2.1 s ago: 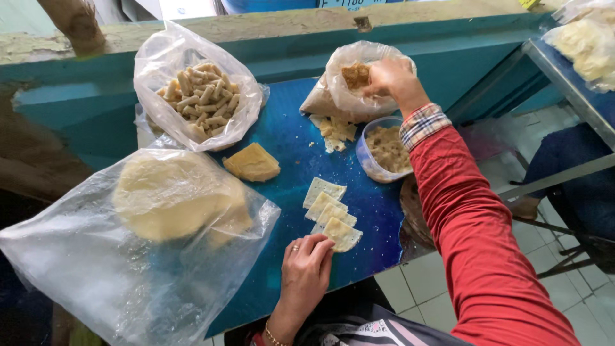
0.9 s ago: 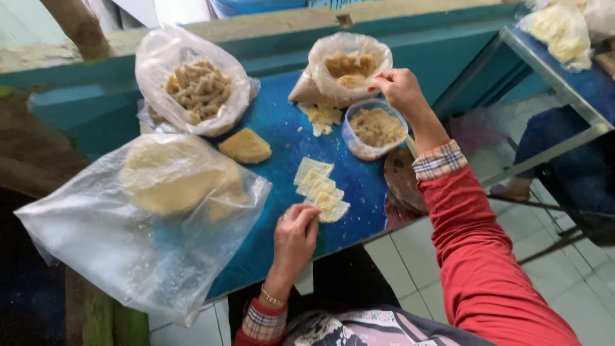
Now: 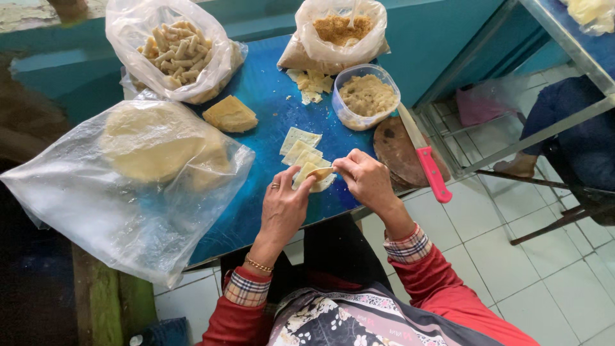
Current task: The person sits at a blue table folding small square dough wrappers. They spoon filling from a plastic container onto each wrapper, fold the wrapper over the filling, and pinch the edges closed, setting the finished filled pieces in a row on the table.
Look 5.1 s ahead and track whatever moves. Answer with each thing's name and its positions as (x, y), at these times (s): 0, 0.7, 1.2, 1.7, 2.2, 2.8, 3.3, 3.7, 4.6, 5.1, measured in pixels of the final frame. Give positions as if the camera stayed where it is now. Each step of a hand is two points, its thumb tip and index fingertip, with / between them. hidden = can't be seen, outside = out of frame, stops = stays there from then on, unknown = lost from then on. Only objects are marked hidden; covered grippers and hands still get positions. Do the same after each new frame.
small plastic spoon: (326, 171) (331, 166) (360, 36) (350, 38) stops
left hand: (306, 191)/(312, 175) (306, 193)/(310, 182) (304, 191)/(305, 181) (301, 189)/(295, 186) (303, 189)/(290, 184) (302, 187)/(297, 183) (308, 186)/(306, 183) (311, 193)/(315, 185) (317, 205)/(319, 200) (322, 204)/(318, 201)
right hand: (337, 168)/(336, 166) (345, 162)/(344, 161) (375, 30)/(377, 32) (342, 126)/(341, 126) (327, 179)/(332, 173) (325, 178)/(329, 172) (326, 177)/(328, 171) (330, 180)/(331, 173) (327, 209)/(325, 195) (324, 199)/(326, 195)

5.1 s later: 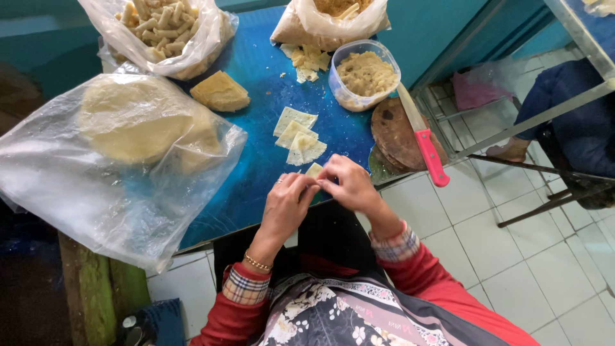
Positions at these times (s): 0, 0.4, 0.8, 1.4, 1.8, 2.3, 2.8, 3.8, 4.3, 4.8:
small plastic spoon: (350, 12) (350, 12) (350, 12) (350, 12) (350, 12) (350, 12) (350, 12) (356, 7) (358, 5) (323, 137)
pale dough wrapper: (314, 173) (315, 173) (316, 180) (317, 177) (319, 178) (309, 123) hidden hidden hidden hidden
left hand: (316, 188)/(313, 185) (313, 177)/(307, 170) (314, 191)/(312, 191) (314, 187)/(312, 186) (305, 181)/(309, 177) (298, 162)/(287, 160) (295, 160)/(290, 162) (291, 162)/(287, 152) (284, 157)/(280, 148) (281, 157)/(285, 145)
right hand: (319, 182)/(321, 179) (326, 185)/(321, 178) (320, 188)/(324, 185) (318, 183)/(321, 180) (313, 208)/(317, 179) (314, 125)/(313, 121) (290, 73)/(286, 56) outside outside/(379, 8) (345, 127)/(344, 128)

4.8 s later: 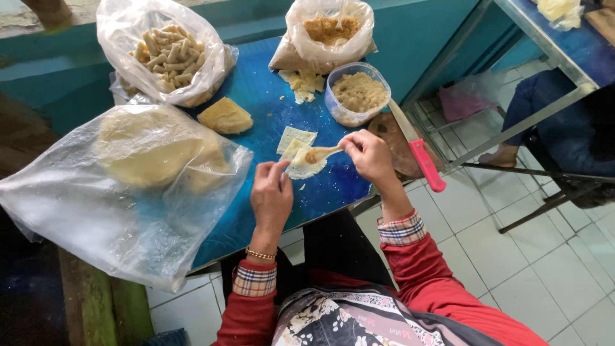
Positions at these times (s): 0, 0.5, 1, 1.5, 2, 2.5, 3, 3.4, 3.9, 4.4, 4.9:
small plastic spoon: (324, 153) (321, 155) (322, 155) (339, 87) (335, 63) (330, 37) stops
pale dough wrapper: (307, 164) (307, 164) (307, 164) (307, 164) (307, 164) (306, 165) (305, 163) (315, 184) stops
pale dough wrapper: (294, 152) (294, 152) (294, 152) (294, 152) (294, 152) (294, 152) (297, 154) (304, 173) stops
left hand: (284, 174)/(287, 162) (298, 181)/(306, 164) (299, 184)/(307, 164) (298, 185)/(302, 172) (291, 177)/(288, 172) (293, 175)/(287, 177) (293, 170)/(288, 172) (305, 193)/(301, 193) (317, 203)/(309, 189) (311, 203)/(310, 198) (308, 188)/(304, 188)
right hand: (343, 143)/(342, 143) (334, 146)/(335, 145) (337, 147)/(338, 145) (373, 81)/(367, 87) (332, 32)/(331, 28) (321, 165)/(326, 162) (322, 164)/(322, 159) (329, 187)/(328, 179) (324, 200)/(323, 175) (322, 204)/(315, 190) (312, 187)/(315, 181)

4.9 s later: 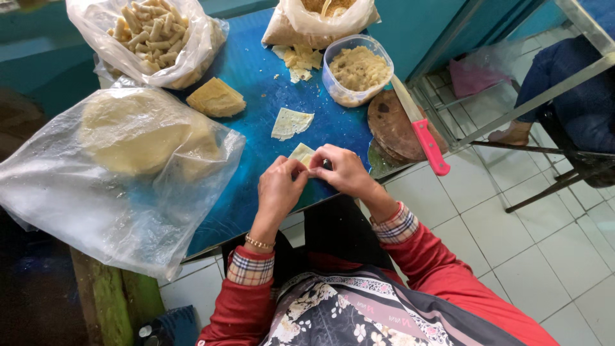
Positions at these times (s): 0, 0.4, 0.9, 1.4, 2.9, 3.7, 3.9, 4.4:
pale dough wrapper: (308, 169) (307, 168) (308, 163) (308, 160) (307, 164) (305, 136) (261, 71) hidden
left hand: (307, 171)/(303, 171) (303, 169)/(302, 167) (304, 165)/(298, 163) (307, 163)/(305, 163) (304, 191)/(304, 170) (311, 193)/(311, 172) (314, 192)/(313, 173) (318, 198)/(317, 176)
right hand: (311, 170)/(314, 164) (312, 172)/(312, 167) (313, 167)/(315, 164) (312, 160)/(314, 159) (310, 157)/(314, 152) (312, 142)/(309, 132) (275, 71)/(269, 61) (331, 2)/outside

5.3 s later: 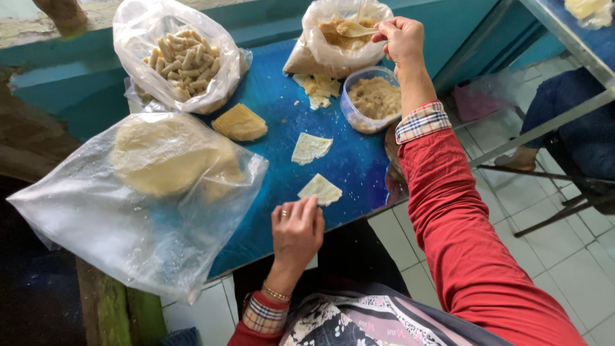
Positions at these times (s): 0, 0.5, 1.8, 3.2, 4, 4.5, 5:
small plastic spoon: (358, 30) (331, 167) (329, 187) hidden hidden hidden hidden
left hand: (319, 210)/(315, 197) (305, 209)/(304, 199) (307, 203)/(311, 191) (302, 198)/(296, 196) (306, 203)/(300, 184) (303, 200)/(302, 196) (310, 199)/(307, 196)
right hand: (382, 23)/(376, 28) (351, 153)/(347, 156) (351, 188)/(346, 183) (335, 193)/(340, 186) (326, 203)/(325, 189) (324, 204)/(322, 188) (318, 202)/(312, 191)

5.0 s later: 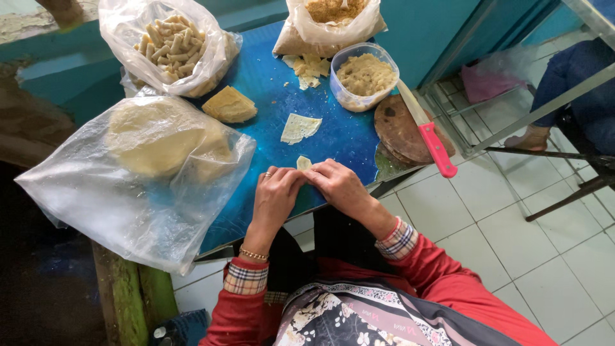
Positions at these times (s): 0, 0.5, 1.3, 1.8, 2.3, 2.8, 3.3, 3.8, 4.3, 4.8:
small plastic spoon: hidden hidden hidden hidden (338, 22) (338, 22) (338, 22) (344, 25) (342, 17) (340, 10)
pale dough wrapper: (305, 165) (305, 165) (309, 171) (309, 170) (310, 167) (238, 61) hidden hidden hidden hidden
left hand: (304, 180)/(300, 177) (301, 169)/(295, 168) (306, 174)/(301, 178) (305, 174)/(303, 173) (304, 168)/(303, 165) (290, 165)/(294, 156) (299, 168)/(301, 159) (300, 170)/(301, 163) stops
right hand: (312, 183)/(305, 172) (312, 172)/(310, 168) (311, 180)/(312, 175) (313, 174)/(312, 170) (317, 172)/(311, 160) (248, 59)/(238, 46) (347, 66)/(349, 51) (339, 32)/(347, 31) (330, 18)/(324, 19) outside

